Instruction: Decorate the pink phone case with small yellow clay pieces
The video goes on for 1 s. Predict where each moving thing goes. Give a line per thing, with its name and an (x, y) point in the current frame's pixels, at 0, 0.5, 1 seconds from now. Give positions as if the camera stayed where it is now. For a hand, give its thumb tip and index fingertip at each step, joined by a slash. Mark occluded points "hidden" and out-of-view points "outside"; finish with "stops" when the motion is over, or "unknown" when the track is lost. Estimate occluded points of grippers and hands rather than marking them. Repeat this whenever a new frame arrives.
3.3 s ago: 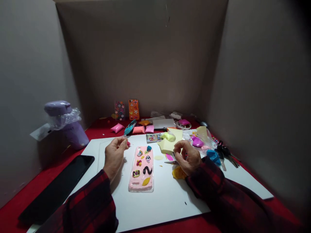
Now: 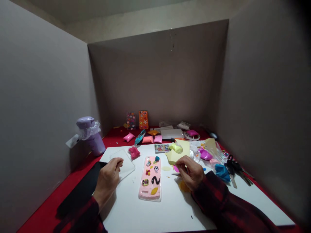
left hand: (119, 165)/(122, 164) (125, 158)/(126, 160) (150, 152)/(151, 155)
right hand: (179, 164)/(178, 168) (170, 162)/(169, 165) (168, 165)/(167, 167)

